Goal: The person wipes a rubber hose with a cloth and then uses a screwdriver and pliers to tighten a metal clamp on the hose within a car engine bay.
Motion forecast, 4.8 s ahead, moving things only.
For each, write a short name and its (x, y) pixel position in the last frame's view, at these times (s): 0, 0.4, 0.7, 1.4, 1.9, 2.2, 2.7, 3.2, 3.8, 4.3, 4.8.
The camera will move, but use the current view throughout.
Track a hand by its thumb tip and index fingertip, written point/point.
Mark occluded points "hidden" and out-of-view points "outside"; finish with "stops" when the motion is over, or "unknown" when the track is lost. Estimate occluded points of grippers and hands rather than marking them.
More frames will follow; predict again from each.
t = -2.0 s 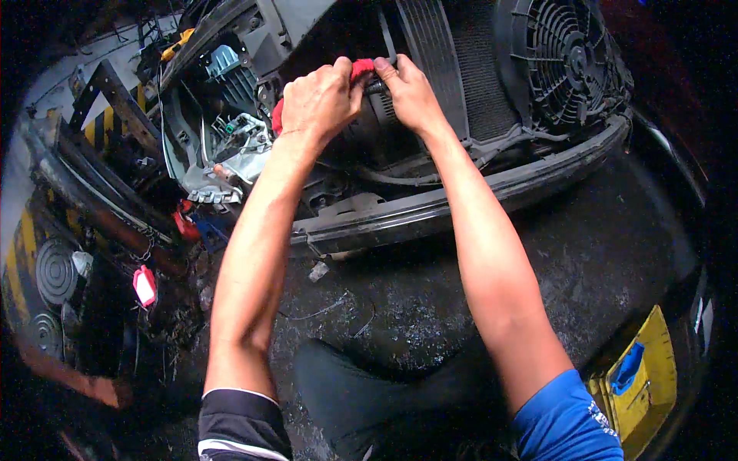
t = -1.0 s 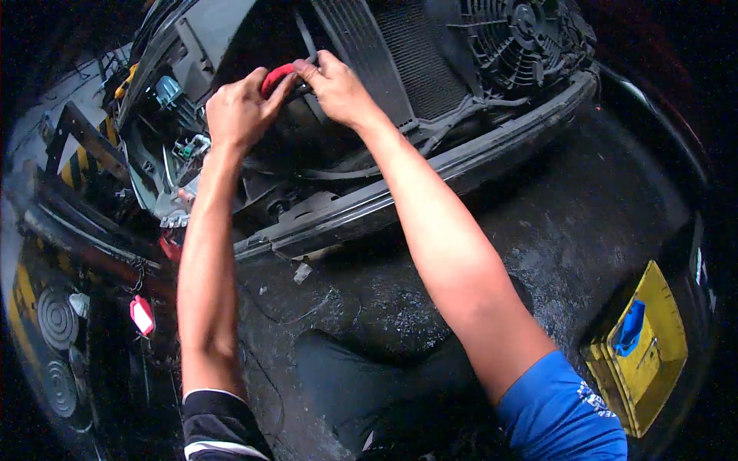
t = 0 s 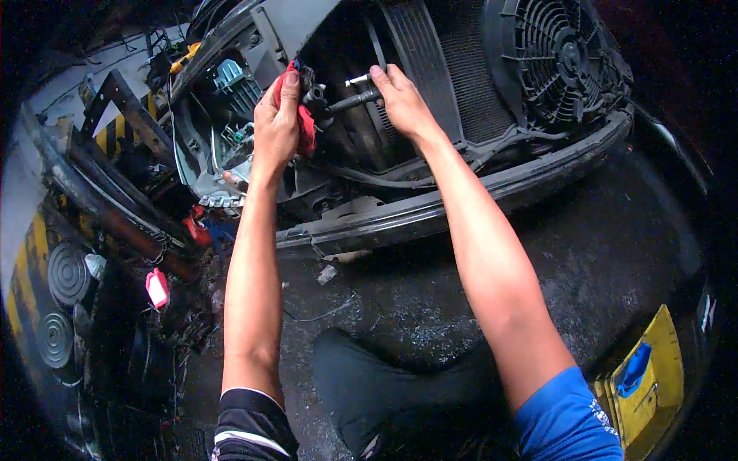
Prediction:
red cloth: (304, 124) (268, 124) (234, 208) (289, 240) (282, 249) stops
black rubber hose: (295, 65) (325, 94) (325, 94) (325, 94) (326, 101) (284, 91) (329, 97) stops
orange-handled screwdriver: (228, 176) (228, 176) (228, 176) (228, 176) (228, 176) (228, 176) (228, 176) (228, 176) (211, 208) (198, 233) (213, 303)
left hand: (292, 71)/(309, 85) (232, 82)/(253, 85) (191, 175)/(206, 163) (308, 223)/(300, 208) (311, 111)/(301, 91) (284, 106)/(290, 99) (285, 124)/(276, 109) (295, 166)/(286, 154) (233, 174)/(221, 179) (191, 246)/(193, 235) (213, 328)/(207, 311)
right hand: (370, 64)/(375, 81) (369, 64)/(371, 80) (372, 64)/(372, 79) (376, 62)/(381, 63) (374, 64)/(370, 75) (378, 63)/(374, 76) (384, 63)/(390, 64) (383, 64)/(375, 73) (384, 65)/(379, 72) (344, 144)/(350, 127) (231, 196)/(245, 171)

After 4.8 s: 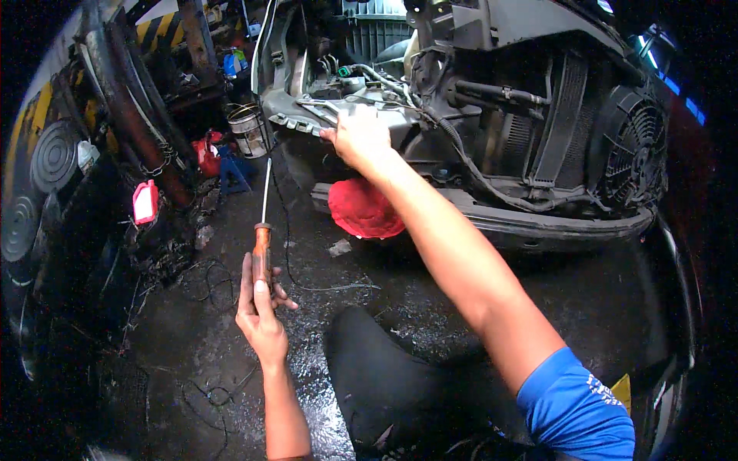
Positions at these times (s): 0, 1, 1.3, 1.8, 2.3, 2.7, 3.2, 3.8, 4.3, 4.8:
orange-handled screwdriver: (263, 242) (289, 294) (279, 277) (319, 99) (323, 112) stops
metal slip-joint pliers: (317, 111) (317, 101) (354, 94) (513, 266) (578, 248) (577, 193) (555, 177) (547, 177) (537, 175) (525, 172)
left hand: (258, 275)/(248, 250) (301, 326)/(279, 302) (291, 315)/(269, 292) (346, 121)/(320, 96) (468, 102)/(468, 73) (475, 98)/(477, 82) (477, 97)/(477, 81) (481, 97)/(480, 80) stops
right hand: (322, 127)/(347, 109) (325, 120)/(333, 116) (357, 126)/(360, 126) (501, 305)/(492, 290) (549, 280)/(547, 255) (556, 212)/(543, 183) (543, 174)/(526, 150) (540, 163)/(520, 146) (531, 153)/(517, 137) (523, 152)/(513, 138)

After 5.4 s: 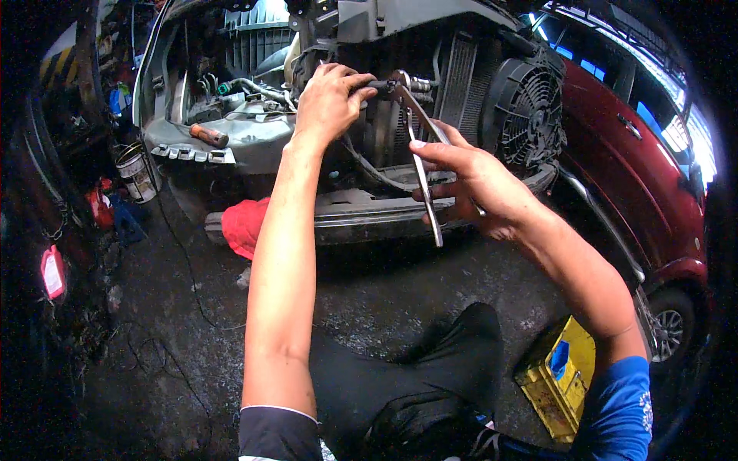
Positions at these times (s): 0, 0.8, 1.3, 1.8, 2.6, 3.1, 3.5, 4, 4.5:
orange-handled screwdriver: (204, 134) (204, 134) (204, 134) (203, 127) (479, 133) (459, 108) (457, 117) stops
metal slip-joint pliers: (422, 144) (398, 146) (286, 234) (211, 353) (269, 337) (277, 298) (354, 173) (354, 140) (360, 133)
left hand: (372, 87)/(368, 72) (422, 214)/(390, 172) (308, 286)/(306, 267) (284, 375)/(270, 366) (306, 373)/(302, 367) (306, 362)/(294, 354) (343, 253)/(334, 226) (335, 162)/(338, 155) (334, 143)/(347, 144)
right hand: (414, 139)/(409, 123) (390, 126)/(369, 143) (300, 231)/(290, 209) (229, 124)/(229, 116) (489, 142)/(490, 131) (472, 119)/(473, 100) (468, 128)/(470, 111) stops

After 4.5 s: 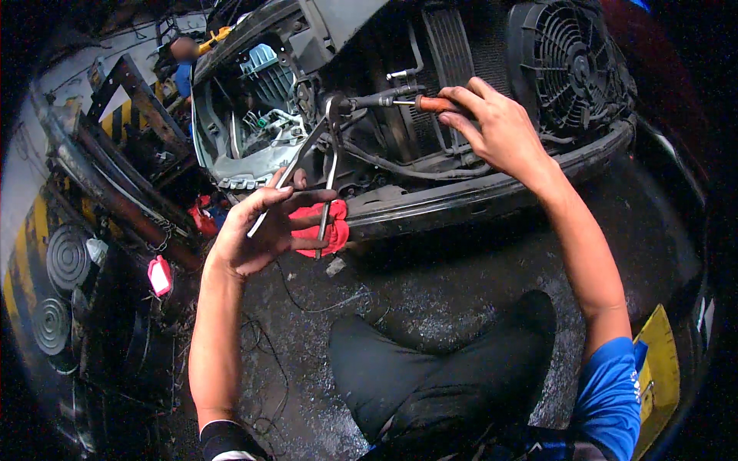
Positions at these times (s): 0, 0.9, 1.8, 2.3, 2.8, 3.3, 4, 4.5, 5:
orange-handled screwdriver: (429, 104) (429, 104) (429, 108) (424, 110) (417, 119) (439, 137) (441, 132) stops
metal slip-joint pliers: (309, 165) (317, 159) (319, 162) (332, 164) (333, 167) (331, 173) (355, 171) (381, 184) (361, 221)
small metal hose clamp: (349, 104) (349, 104) (351, 105) (361, 107) (362, 112) (363, 118) (401, 119) (416, 128) (429, 127)
left hand: (281, 184)/(307, 174) (290, 182)/(311, 164) (312, 193)/(321, 180) (334, 203)/(338, 208) (328, 211)/(330, 203) (329, 200)/(335, 207) (351, 208)/(337, 225) (377, 228)/(373, 202) (359, 275)/(364, 235)
right hand: (449, 112)/(449, 89) (449, 113)/(449, 89) (445, 118)/(448, 95) (441, 121)/(444, 99) (431, 133)/(438, 116) (451, 143)/(455, 136) (451, 138)/(458, 139) (453, 139)/(460, 137) (460, 133)/(465, 126)

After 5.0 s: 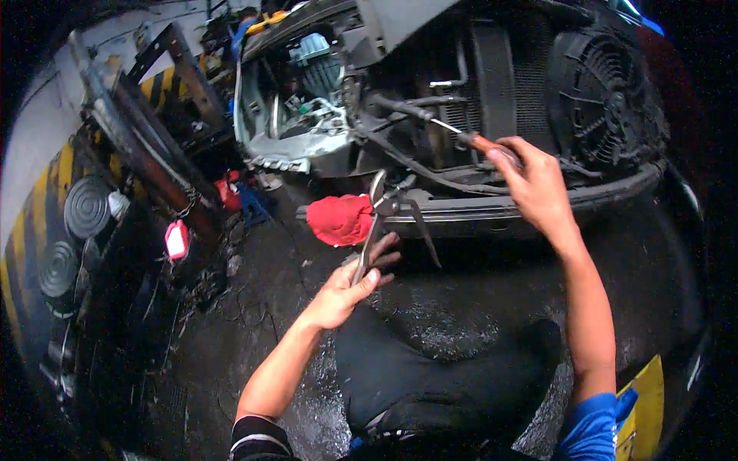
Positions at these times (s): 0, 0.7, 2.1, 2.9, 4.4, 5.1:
orange-handled screwdriver: (476, 142) (482, 138) (524, 181) (585, 330) (409, 278) (288, 137)
metal slip-joint pliers: (386, 217) (274, 140) hidden hidden (278, 156) (278, 156)
small metal hose clamp: (465, 138) (472, 133) hidden (572, 332) hidden (321, 372)
left hand: (376, 267)/(387, 231) (257, 144)/(250, 147) (476, 172)/(505, 154) (565, 338)/(582, 324) (414, 296)/(407, 269) (322, 371)/(324, 367)
right hand: (493, 149)/(499, 143) (487, 137)/(496, 133) (530, 185)/(529, 186) (576, 335)/(572, 327) (416, 292)/(416, 266) (289, 141)/(298, 136)

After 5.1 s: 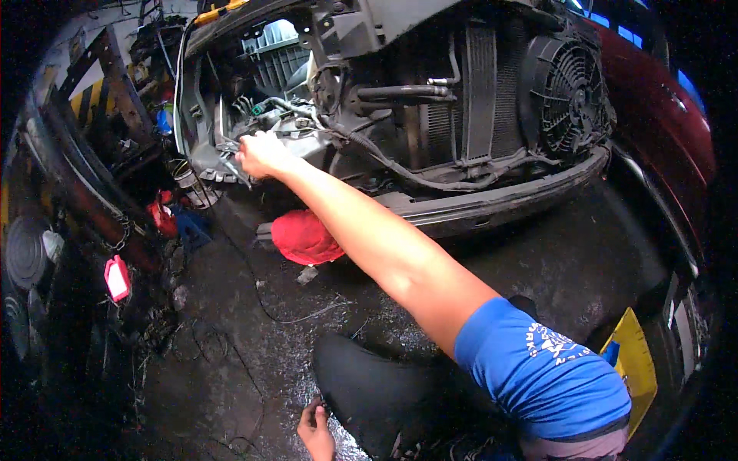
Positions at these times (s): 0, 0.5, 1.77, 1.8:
black rubber hose: (401, 91) (401, 91) (357, 96) (359, 99)
orange-handled screwdriver: (234, 145) (248, 156) stops
small metal hose clamp: (319, 406) (330, 375) hidden hidden
left hand: (321, 405)/(319, 399) (329, 375)/(330, 369) (344, 112)/(311, 88) (344, 113)/(311, 89)
right hand: (235, 150)/(243, 143) (325, 127)/(325, 100) (365, 103)/(375, 100) (366, 102)/(379, 98)

